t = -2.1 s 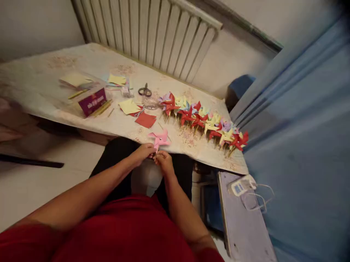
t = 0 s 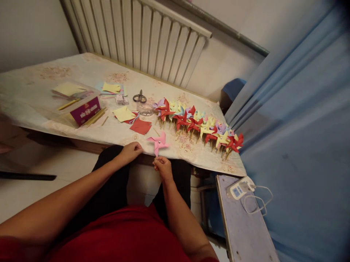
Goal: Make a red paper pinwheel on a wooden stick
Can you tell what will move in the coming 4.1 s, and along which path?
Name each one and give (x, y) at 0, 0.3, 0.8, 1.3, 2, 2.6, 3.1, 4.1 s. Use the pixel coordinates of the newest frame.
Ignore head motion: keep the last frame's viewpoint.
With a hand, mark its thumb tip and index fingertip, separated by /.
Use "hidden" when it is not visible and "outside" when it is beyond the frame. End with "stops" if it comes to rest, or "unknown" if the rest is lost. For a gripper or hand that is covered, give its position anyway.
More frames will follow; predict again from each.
pink paper pinwheel on a wooden stick: (159, 144) (165, 141) (176, 132) (180, 131) (182, 131) (186, 131) (184, 132) (180, 132)
left hand: (142, 150)/(140, 151) (126, 136)/(126, 136) (125, 126)/(122, 128) stops
right hand: (155, 161)/(155, 160) (160, 157)/(161, 156) (171, 147)/(171, 147) (174, 144)/(174, 145) (175, 145)/(176, 144) (175, 145)/(175, 145) (174, 146)/(174, 146) (173, 147)/(174, 147)

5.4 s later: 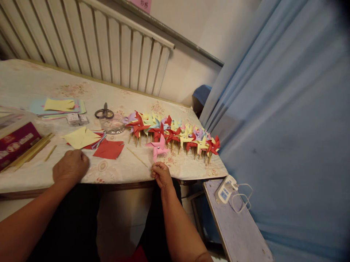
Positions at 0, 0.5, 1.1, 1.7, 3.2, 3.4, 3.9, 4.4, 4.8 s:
pink paper pinwheel on a wooden stick: (159, 148) (158, 149) (158, 148) (157, 149) (153, 151) (152, 151) stops
right hand: (153, 168)/(155, 167) (152, 168)/(155, 167) (152, 168)/(155, 167) (152, 168)/(154, 167) (149, 171)/(151, 169) (149, 171)/(150, 170) stops

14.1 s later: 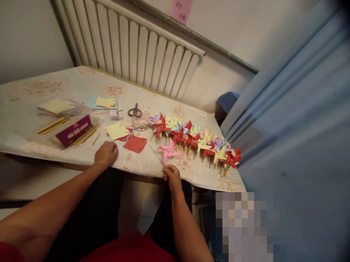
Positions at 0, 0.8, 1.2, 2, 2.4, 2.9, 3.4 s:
pink paper pinwheel on a wooden stick: (168, 152) (166, 157) (165, 157) (164, 156) (169, 154) (186, 152) (199, 155)
left hand: (116, 147)/(116, 148) (165, 171)/(161, 171) (166, 170)/(160, 172) (164, 167)/(160, 170) (162, 167)/(157, 169) (151, 160)/(147, 163) (153, 159)/(149, 161)
right hand: (165, 170)/(166, 168) (163, 176)/(163, 175) (162, 176)/(163, 175) (161, 174)/(162, 173) (165, 172)/(165, 172) (182, 167)/(181, 167) (197, 169)/(195, 169)

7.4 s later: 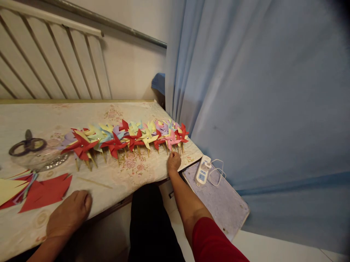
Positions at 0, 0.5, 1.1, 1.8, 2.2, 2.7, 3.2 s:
left hand: (88, 195)/(88, 201) (89, 195)/(87, 200) (89, 196)/(87, 200) (87, 201)/(90, 202) (86, 202)/(90, 202) (89, 194)/(92, 196) (86, 188)/(89, 191)
right hand: (173, 154)/(171, 154) (173, 154)/(171, 154) (175, 160)/(173, 158) (169, 170)/(168, 169) (166, 172)/(166, 171) (164, 172)/(164, 171) (161, 170)/(161, 169)

